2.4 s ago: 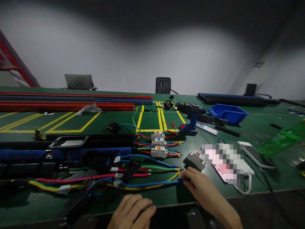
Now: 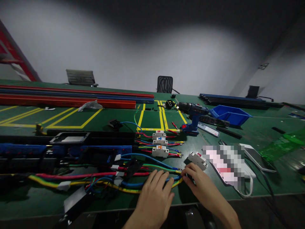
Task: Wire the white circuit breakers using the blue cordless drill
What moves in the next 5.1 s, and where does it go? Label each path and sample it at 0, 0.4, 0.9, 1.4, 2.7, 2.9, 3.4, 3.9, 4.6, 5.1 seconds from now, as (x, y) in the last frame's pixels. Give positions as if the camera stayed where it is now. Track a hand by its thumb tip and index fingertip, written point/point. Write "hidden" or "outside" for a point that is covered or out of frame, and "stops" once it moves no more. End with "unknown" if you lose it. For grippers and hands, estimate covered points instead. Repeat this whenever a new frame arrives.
white circuit breaker with red switch: (197, 161) (197, 161) (196, 158) (162, 171) (158, 171) (158, 172) (158, 173) (166, 166) (159, 166) (159, 166)
red, blue and yellow wire harness: (119, 181) (116, 180) (115, 180) (110, 179) (105, 180) stops
left hand: (171, 190)/(175, 179) (140, 179)/(148, 172) (136, 172)/(144, 166) (138, 168)/(143, 166) (143, 168)/(147, 165) stops
right hand: (185, 174)/(181, 176) (205, 160)/(205, 154) (196, 157)/(196, 153) (164, 172)/(160, 167) (161, 174)/(156, 168) (162, 176)/(156, 171) (159, 176)/(155, 173) (167, 170)/(164, 162) (160, 161)/(159, 154) (160, 161)/(159, 154)

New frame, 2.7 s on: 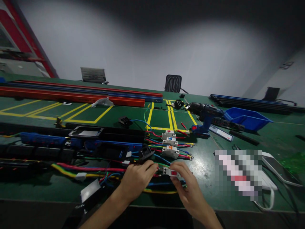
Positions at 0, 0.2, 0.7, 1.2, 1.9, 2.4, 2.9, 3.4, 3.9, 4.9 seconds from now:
white circuit breaker with red switch: (171, 173) (172, 174) (172, 175) (180, 169) (172, 167) (172, 167) (173, 169) (171, 168) (169, 168) (169, 169)
left hand: (154, 168)/(158, 165) (155, 168)/(158, 166) (155, 168)/(158, 166) (156, 167)/(158, 164) (155, 169)/(158, 164) (155, 168)/(157, 164) (155, 168)/(157, 164) (155, 168)/(158, 164) (153, 168)/(157, 165) (151, 176)/(152, 177)
right hand: (174, 176)/(169, 169) (175, 178)/(169, 172) (172, 178)/(168, 174) (181, 173)/(177, 164) (172, 163)/(171, 155) (174, 162)/(171, 155) (173, 163)/(171, 157) (171, 163)/(169, 156) (168, 162)/(166, 157) (169, 170)/(165, 162)

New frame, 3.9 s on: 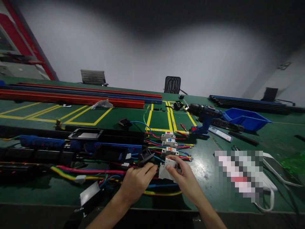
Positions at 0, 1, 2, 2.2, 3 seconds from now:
left hand: (153, 170)/(157, 166) (151, 177)/(152, 179) (149, 175)/(153, 170) (146, 177)/(154, 171) (147, 179)/(156, 173)
right hand: (167, 164)/(166, 158) (169, 171)/(165, 163) (169, 171)/(166, 164) (169, 171)/(166, 163) (168, 174)/(165, 167)

